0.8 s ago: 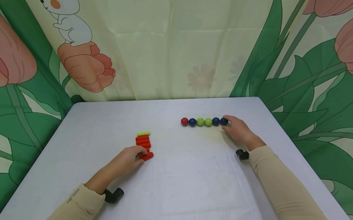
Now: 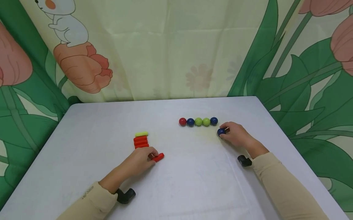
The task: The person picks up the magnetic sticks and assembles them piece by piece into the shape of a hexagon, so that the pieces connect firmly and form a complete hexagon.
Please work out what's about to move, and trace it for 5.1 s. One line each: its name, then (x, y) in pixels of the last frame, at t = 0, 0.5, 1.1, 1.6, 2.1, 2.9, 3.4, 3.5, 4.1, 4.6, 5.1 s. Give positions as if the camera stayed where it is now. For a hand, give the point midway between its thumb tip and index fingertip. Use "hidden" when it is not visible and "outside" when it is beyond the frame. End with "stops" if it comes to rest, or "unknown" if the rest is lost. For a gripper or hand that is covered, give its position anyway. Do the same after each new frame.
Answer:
red magnetic stick: (158, 158) (172, 154) (181, 151) (184, 150) (184, 149) (185, 149) (185, 148) (185, 148) (185, 149) (187, 147) (190, 147)
blue magnetic ball: (221, 132) (214, 137) (203, 141) (197, 143) (195, 144) (194, 144) (194, 144) (195, 145) (195, 147) (196, 146) (200, 145)
left hand: (158, 162) (172, 157) (181, 154) (185, 153) unknown
right hand: (223, 132) (215, 137) (203, 141) (198, 143) (195, 144) (195, 144) (194, 145) (194, 146) (194, 148) (192, 150) (196, 150)

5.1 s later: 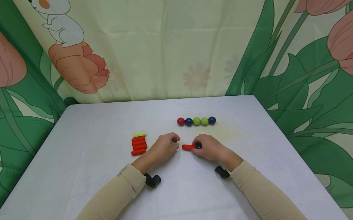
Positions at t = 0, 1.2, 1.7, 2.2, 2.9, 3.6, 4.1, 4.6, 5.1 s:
red magnetic ball: (181, 122) (181, 122) (181, 122) (180, 123) (178, 129) (180, 141) (182, 143) stops
left hand: (181, 144) (182, 122) (185, 120) (184, 122) (181, 129) (184, 141) (187, 144) stops

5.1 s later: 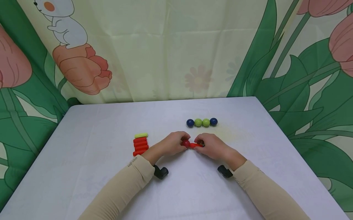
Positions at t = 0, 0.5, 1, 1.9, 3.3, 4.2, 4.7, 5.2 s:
red magnetic stick: (195, 145) (196, 145) (199, 145) (200, 145) (202, 145) stops
red magnetic ball: (186, 144) (187, 144) (190, 143) (192, 143) (193, 143) (194, 143) (194, 143) (197, 142)
red magnetic stick: (139, 153) (139, 153) (140, 152) (143, 151) (165, 149) (182, 142) (185, 142) (188, 141)
left hand: (190, 144) (186, 142) (175, 143) (148, 152) (166, 151) (184, 143) (186, 142) (189, 141)
right hand: (197, 146) (197, 147) (200, 147) (202, 147) (204, 148) stops

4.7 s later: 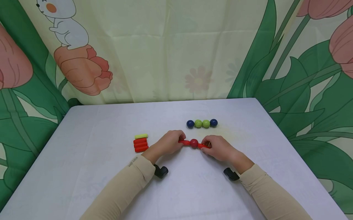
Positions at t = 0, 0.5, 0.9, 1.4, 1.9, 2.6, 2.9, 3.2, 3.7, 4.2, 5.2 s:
red magnetic stick: (203, 146) (205, 147) hidden hidden hidden hidden hidden hidden hidden hidden (220, 157)
blue magnetic ball: hidden (215, 159) (219, 159) (223, 160) (226, 161) stops
red magnetic ball: (194, 144) (197, 143) (200, 143) (205, 143) (207, 143) (208, 143) (208, 143) (208, 144) (207, 144) (208, 144) (211, 143)
red magnetic stick: (185, 143) (188, 142) (191, 142) (194, 141) (197, 141) (198, 141) (197, 141) (197, 142) (197, 142) (198, 142) (201, 141)
blue magnetic ball: (190, 124) (190, 124) (190, 124) (190, 124) (190, 124) (189, 124) (186, 129) (184, 135) (187, 139) (187, 139) (191, 138)
left hand: (186, 143) (189, 142) (192, 141) (189, 133) (191, 123) (193, 123) (189, 128) (188, 134) (191, 139) stops

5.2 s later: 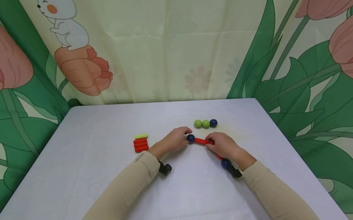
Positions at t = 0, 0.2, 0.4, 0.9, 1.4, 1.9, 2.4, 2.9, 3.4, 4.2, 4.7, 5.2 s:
blue magnetic ball: (226, 164) (226, 164) (224, 166) (224, 168) stops
red magnetic stick: (142, 150) (142, 150) (142, 150) (142, 150) (142, 150) (142, 149) (144, 152) (158, 145) (176, 137) (185, 136) stops
left hand: (192, 137) (189, 137) (185, 137) (167, 139) (148, 147) (143, 151) (145, 153) (160, 145) (178, 137) (187, 136) stops

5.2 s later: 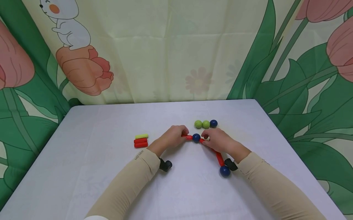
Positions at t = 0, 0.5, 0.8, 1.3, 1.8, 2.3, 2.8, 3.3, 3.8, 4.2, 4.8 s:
red magnetic stick: (220, 159) (222, 162) (224, 164) (228, 166) (229, 167) stops
blue magnetic ball: (225, 171) (225, 175) (227, 177) (231, 179) (230, 180) (231, 181) (231, 180) (230, 180) (230, 180) (230, 180) (227, 182)
red magnetic stick: (204, 142) (207, 143) (209, 144) (214, 144) stops
blue magnetic ball: (196, 138) (201, 138) (203, 139) (207, 139) stops
red magnetic stick: (188, 137) (191, 138) (193, 138) (197, 138) stops
light green magnetic ball: (198, 124) (198, 124) (198, 124) (198, 124) (198, 124) (199, 125) (195, 127) (190, 127) (186, 134) (188, 136) (189, 135)
left hand: (189, 137) (190, 136) (189, 131) (192, 126) (198, 122) (201, 124) (198, 127) (194, 128) (189, 135) (191, 136) (192, 135)
right hand: (204, 141) (208, 143) (210, 145) (215, 145) stops

